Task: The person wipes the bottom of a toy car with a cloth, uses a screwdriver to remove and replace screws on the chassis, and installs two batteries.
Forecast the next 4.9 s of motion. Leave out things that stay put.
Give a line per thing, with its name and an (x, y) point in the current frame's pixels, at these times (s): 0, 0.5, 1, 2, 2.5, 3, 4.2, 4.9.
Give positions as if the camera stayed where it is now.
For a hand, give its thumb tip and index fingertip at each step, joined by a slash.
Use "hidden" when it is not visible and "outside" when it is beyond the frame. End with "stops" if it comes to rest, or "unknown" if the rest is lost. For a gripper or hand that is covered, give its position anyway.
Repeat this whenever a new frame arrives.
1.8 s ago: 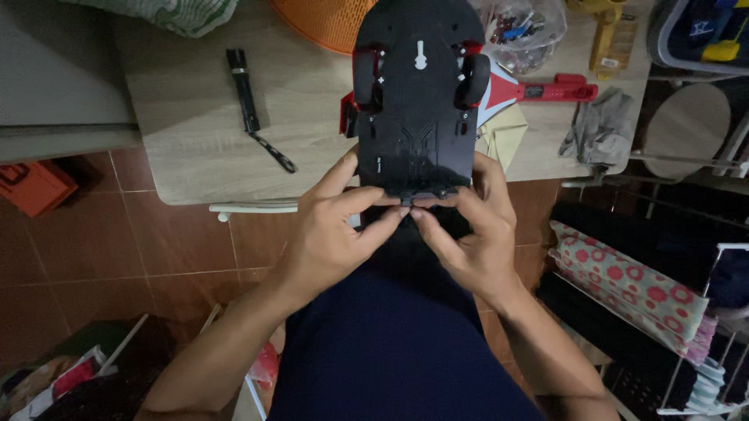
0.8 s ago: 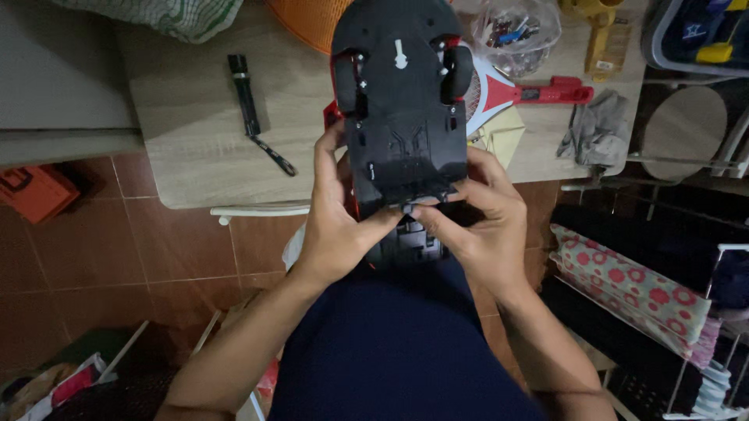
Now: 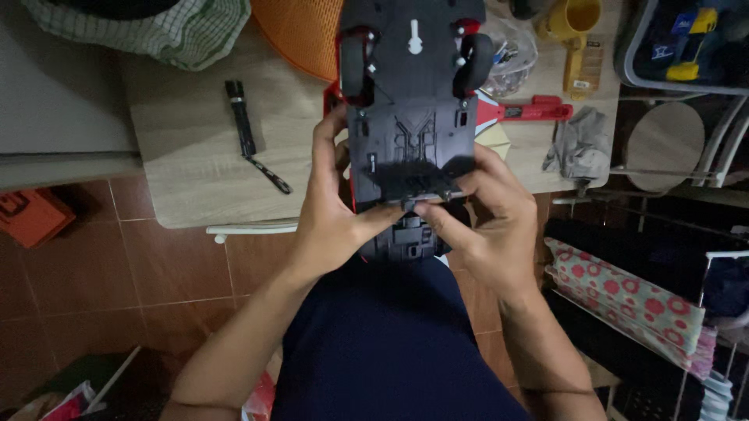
left hand: (410, 209)/(347, 103) (405, 213)/(354, 107) (388, 221)/(345, 100) (402, 215)/(357, 103) (397, 207)/(359, 107) (402, 204)/(358, 102) (385, 186)/(366, 135) (410, 208)/(409, 177)
right hand: (422, 210)/(437, 195) (431, 217)/(429, 204) (435, 209)/(431, 186) (453, 221)/(437, 192) (440, 215)/(444, 185) (454, 206)/(450, 193) (441, 195)/(444, 141) (437, 197)/(445, 146)

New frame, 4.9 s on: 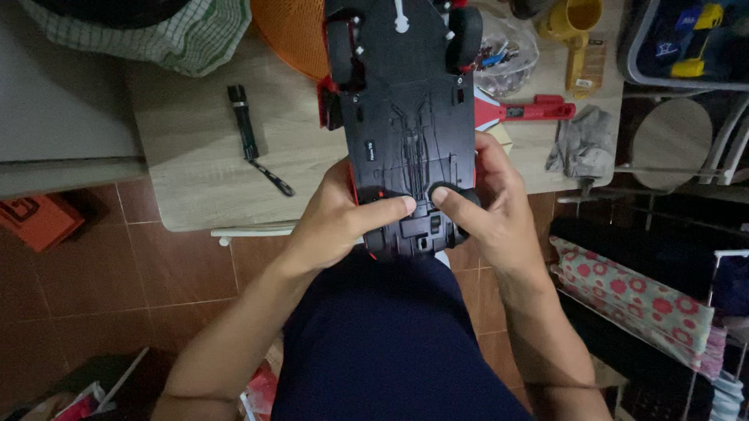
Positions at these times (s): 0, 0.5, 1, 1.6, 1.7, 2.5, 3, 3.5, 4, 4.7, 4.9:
red and black toy car: (408, 115) (396, 111) (394, 113) (372, 115) (367, 112) (426, 114) (450, 96) (484, 86) (482, 86) (497, 80) (501, 79)
black battery cover: (417, 177) (410, 167) (411, 161) (391, 158) (389, 157) (458, 149) (473, 134) (507, 127) (506, 127) (514, 127) (517, 126)
red and yellow screwdriver: hidden hidden hidden (460, 160) (460, 160) (511, 151) (545, 146) (569, 153) (560, 157) (568, 155) (576, 159)
left hand: (409, 203)/(407, 174) (410, 188)/(408, 167) (411, 181)/(409, 164) (401, 173)/(394, 151) (398, 169)/(391, 149) (468, 159)/(457, 141) (482, 146)/(467, 123) (519, 139)/(495, 109) (518, 143)/(498, 117) (527, 145)/(494, 104) (528, 146)/(493, 101)
right hand: (435, 193)/(443, 143) (450, 169)/(443, 125) (431, 177)/(440, 134) (504, 133)/(498, 124) (485, 140)/(479, 137) (455, 165)/(460, 149) (543, 148)/(541, 124) (569, 162)/(554, 140) (560, 164)/(542, 144) (570, 166)/(557, 146) (567, 170)/(579, 150)

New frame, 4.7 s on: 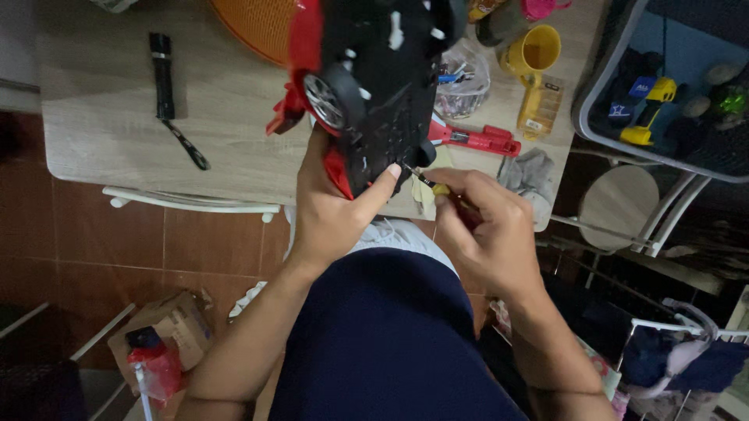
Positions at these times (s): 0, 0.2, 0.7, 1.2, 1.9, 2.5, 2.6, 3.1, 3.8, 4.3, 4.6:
red and black toy car: (369, 91) (371, 90) (358, 91) (349, 92) (341, 97) (352, 96) (345, 96) (349, 95) (356, 92) stops
black battery cover: (384, 147) (385, 147) (374, 144) (369, 146) (363, 158) (369, 156) (368, 156) (370, 156) (376, 154) stops
red and yellow screwdriver: (440, 189) (443, 196) (428, 191) (429, 191) (425, 198) (422, 194) (421, 191) (423, 188) (430, 193) stops
left hand: (394, 170)/(366, 117) (394, 171)/(363, 114) (382, 168)/(348, 112) (378, 167)/(345, 120) (375, 174)/(372, 161) (379, 173)/(370, 151) (380, 173)/(375, 160) (382, 173)/(365, 151) stops
right hand: (444, 201)/(434, 177) (439, 205)/(449, 187) (425, 202)/(438, 188) (427, 199)/(440, 188) (418, 206)/(436, 190) (418, 200)/(433, 192) (420, 197)/(432, 190) (422, 195)/(434, 188) (421, 198)/(439, 188) stops

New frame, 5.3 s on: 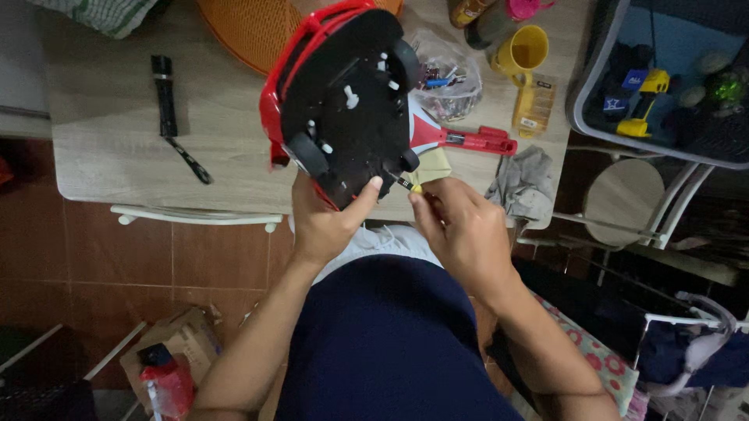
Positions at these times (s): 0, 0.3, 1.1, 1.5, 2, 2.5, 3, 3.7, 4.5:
red and black toy car: (341, 103) (353, 107) (359, 112) (340, 98) (347, 114) (380, 113) (409, 113) (368, 133) (353, 161)
black battery cover: (366, 161) (370, 165) (370, 167) (358, 153) (367, 162) (402, 161) (430, 167) hidden hidden
red and yellow screwdriver: (418, 191) (420, 197) (415, 195) (415, 189) hidden hidden hidden hidden (436, 240)
left hand: (379, 183)/(367, 165) (379, 183)/(361, 154) (378, 184)/(358, 150) (368, 171)/(343, 139) (366, 175)/(368, 153) (381, 163)/(384, 143) (360, 145)/(330, 84) (369, 162)/(356, 95) (290, 146)/(377, 129)
right hand: (413, 198)/(427, 190) (407, 202)/(428, 188) (407, 197)/(420, 198) (406, 190)/(418, 188) (461, 158)/(449, 156) (442, 191)/(417, 148) (458, 199)/(459, 139) (384, 225)/(417, 172) (448, 216)/(449, 183)

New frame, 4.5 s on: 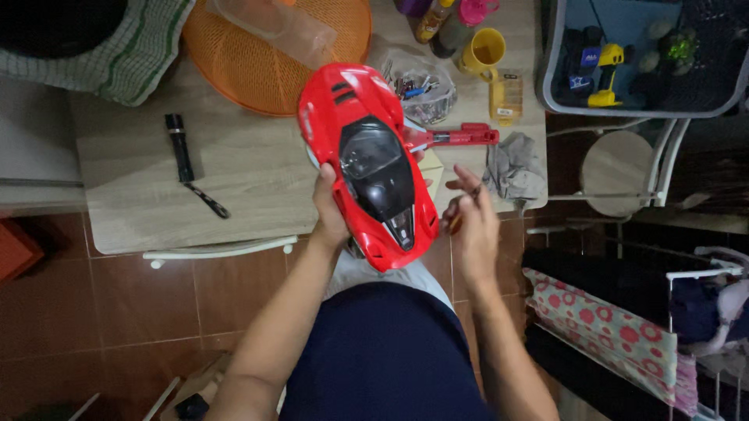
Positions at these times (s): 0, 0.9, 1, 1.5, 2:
red and black toy car: (369, 166) (310, 201) (313, 203) (354, 184) (367, 177)
red and yellow screwdriver: (454, 222) (412, 176) stops
pale yellow cloth: (431, 171) (431, 171) (433, 152) (461, 164) (500, 145)
left hand: (317, 163)/(382, 137) (264, 192)/(306, 162) (270, 197)/(310, 172) (316, 169)/(355, 154) (329, 164)/(355, 154)
right hand: (460, 198)/(454, 170) (411, 171)/(418, 172) (427, 173)/(440, 165) (450, 172)/(454, 170) (466, 163)/(468, 153)

